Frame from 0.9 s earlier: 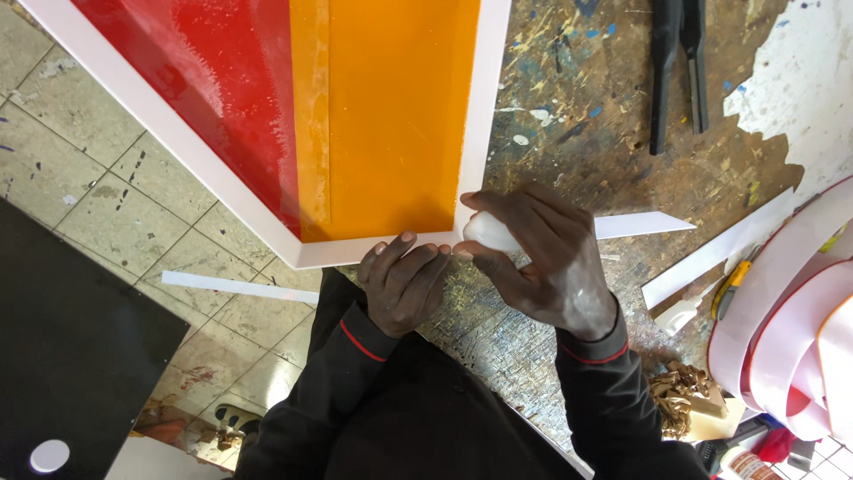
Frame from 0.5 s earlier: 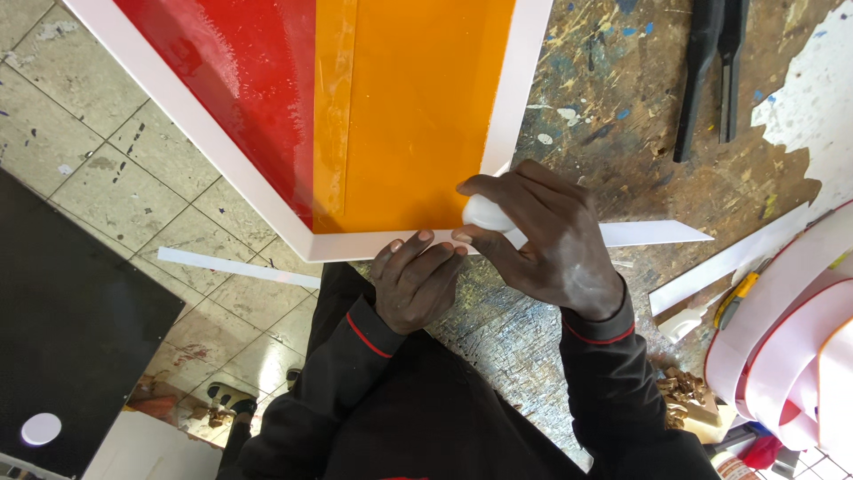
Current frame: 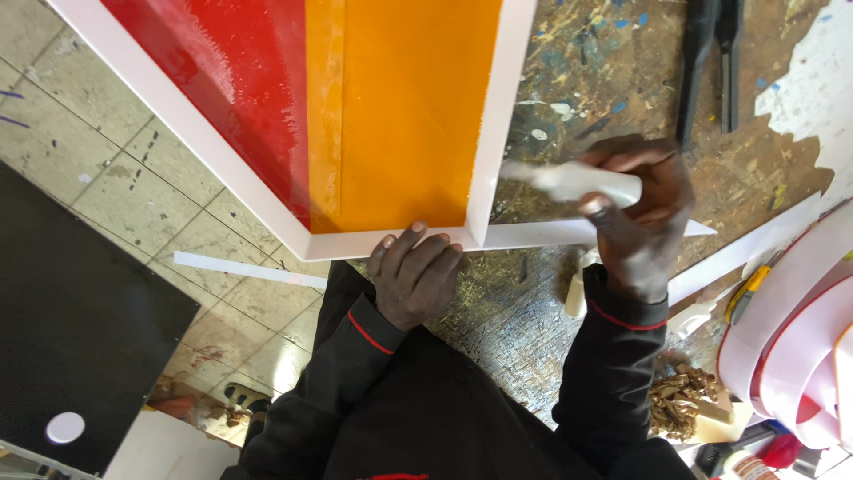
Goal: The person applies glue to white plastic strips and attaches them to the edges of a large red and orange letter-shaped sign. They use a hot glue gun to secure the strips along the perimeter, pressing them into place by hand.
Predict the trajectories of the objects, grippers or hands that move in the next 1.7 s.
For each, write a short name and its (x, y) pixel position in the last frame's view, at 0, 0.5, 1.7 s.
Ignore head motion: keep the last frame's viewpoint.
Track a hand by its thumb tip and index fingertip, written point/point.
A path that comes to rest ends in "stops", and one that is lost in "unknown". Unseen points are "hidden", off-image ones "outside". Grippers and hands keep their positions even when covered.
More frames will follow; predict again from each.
white glue bottle with pointed nozzle: (586, 184) (569, 143) (590, 197)
small cream-colored spray bottle: (578, 288) hidden (556, 244)
left hand: (459, 244)/(461, 241) (451, 239)/(456, 245) (461, 231)/(459, 222)
right hand: (567, 196)/(604, 167) (551, 162)/(572, 124) (557, 265)/(529, 229)

